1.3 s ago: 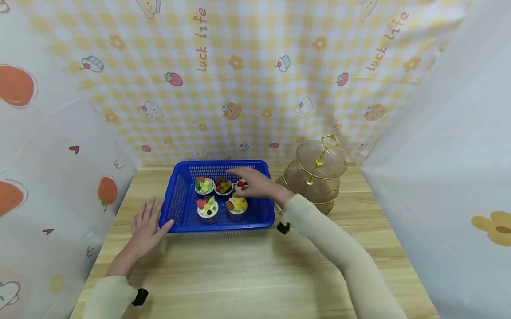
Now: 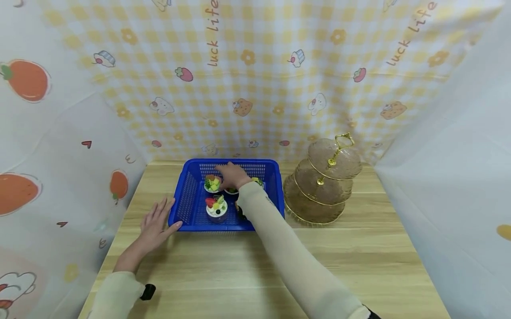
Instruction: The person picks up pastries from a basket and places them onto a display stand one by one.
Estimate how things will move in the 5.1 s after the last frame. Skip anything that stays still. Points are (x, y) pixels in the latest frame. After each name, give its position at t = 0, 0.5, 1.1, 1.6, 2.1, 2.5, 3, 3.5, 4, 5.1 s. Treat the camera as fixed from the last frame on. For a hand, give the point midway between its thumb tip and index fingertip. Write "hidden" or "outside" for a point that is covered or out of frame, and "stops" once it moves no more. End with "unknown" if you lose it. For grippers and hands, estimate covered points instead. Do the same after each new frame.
cupcake with yellow fruit, green leaves and pink topping: (213, 184) (212, 185) (213, 185) (212, 183) (210, 173) (216, 171) (254, 167) (303, 163) (325, 154) (327, 153)
right hand: (212, 179) (208, 183) (209, 183) (208, 181) (205, 170) (211, 167) (251, 165) (303, 163) (326, 158) (324, 158)

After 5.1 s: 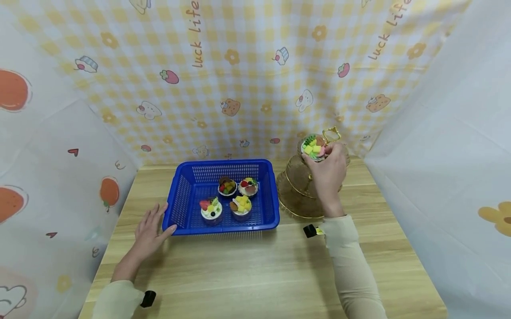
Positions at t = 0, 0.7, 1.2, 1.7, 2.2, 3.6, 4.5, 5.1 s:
right hand: (312, 153) (311, 154) (316, 154) (280, 170) (253, 173) (219, 181) stops

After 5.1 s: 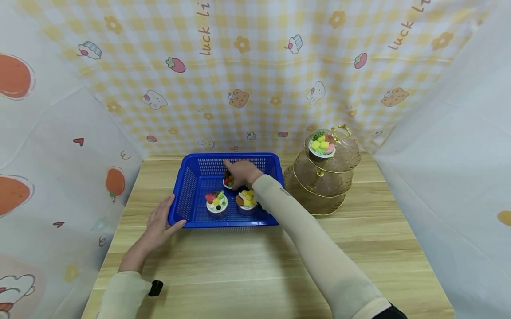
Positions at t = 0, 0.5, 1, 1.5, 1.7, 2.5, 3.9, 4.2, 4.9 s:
chocolate cupcake with mixed fruit: (231, 181) (230, 174) (231, 167) (237, 167) (245, 168) (309, 173) (352, 148) stops
right hand: (224, 179) (223, 170) (225, 165) (232, 164) (241, 167) (312, 173) (357, 147) stops

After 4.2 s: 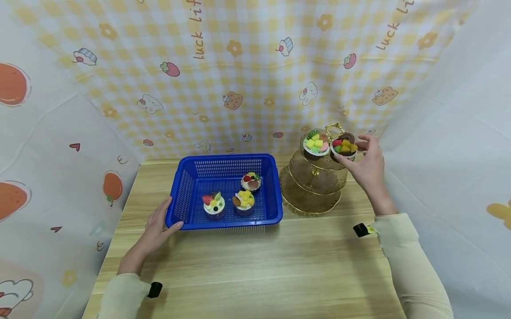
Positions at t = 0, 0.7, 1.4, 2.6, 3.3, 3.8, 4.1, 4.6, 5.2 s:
right hand: (347, 145) (347, 147) (359, 151) (260, 176) (242, 174) (245, 172) (243, 181) stops

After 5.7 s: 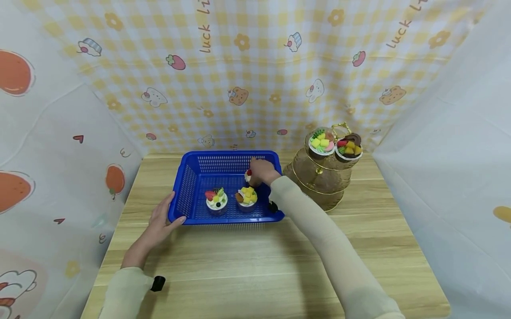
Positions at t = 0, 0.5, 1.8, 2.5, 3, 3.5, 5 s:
cream cupcake with strawberry and brown wafer: (252, 176) (252, 167) (299, 178) (314, 174) (316, 172) (313, 170) (312, 169)
right hand: (248, 170) (248, 167) (296, 178) (312, 176) (314, 174) (311, 172) (312, 176)

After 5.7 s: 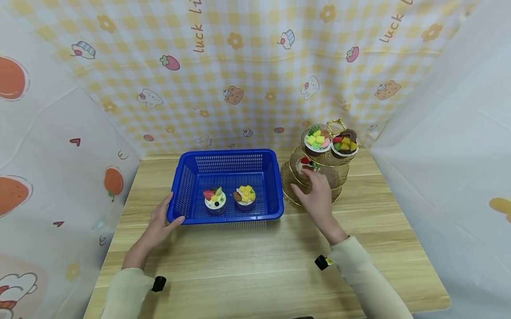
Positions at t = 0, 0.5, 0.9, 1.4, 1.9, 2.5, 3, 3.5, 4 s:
right hand: (294, 178) (260, 181) (243, 181) (229, 182) (212, 191) (206, 198) (206, 198) (207, 198) (206, 193)

